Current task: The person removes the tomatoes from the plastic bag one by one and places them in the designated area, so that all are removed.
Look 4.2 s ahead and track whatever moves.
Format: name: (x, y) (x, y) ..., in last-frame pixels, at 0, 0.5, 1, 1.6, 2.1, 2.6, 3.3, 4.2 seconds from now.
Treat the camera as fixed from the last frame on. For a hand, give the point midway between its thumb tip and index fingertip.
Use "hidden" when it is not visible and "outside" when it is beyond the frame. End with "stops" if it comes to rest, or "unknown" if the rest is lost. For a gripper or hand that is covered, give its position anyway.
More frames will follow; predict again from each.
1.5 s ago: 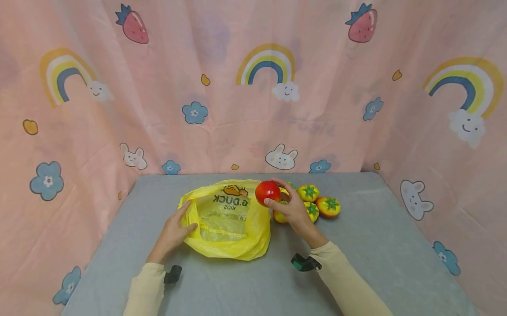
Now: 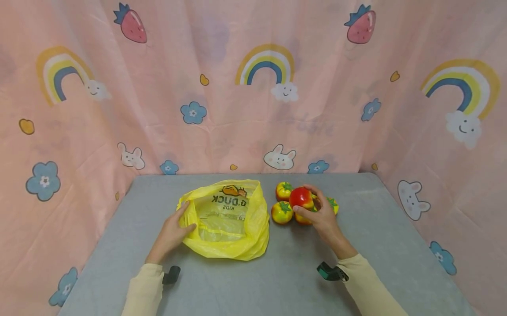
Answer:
red and yellow tomato: (302, 199) (307, 203) (314, 207) (323, 213) (326, 221) (328, 225) stops
right hand: (306, 195) (312, 198) (321, 203) (329, 208) (332, 215) (333, 219) (332, 222) (336, 215)

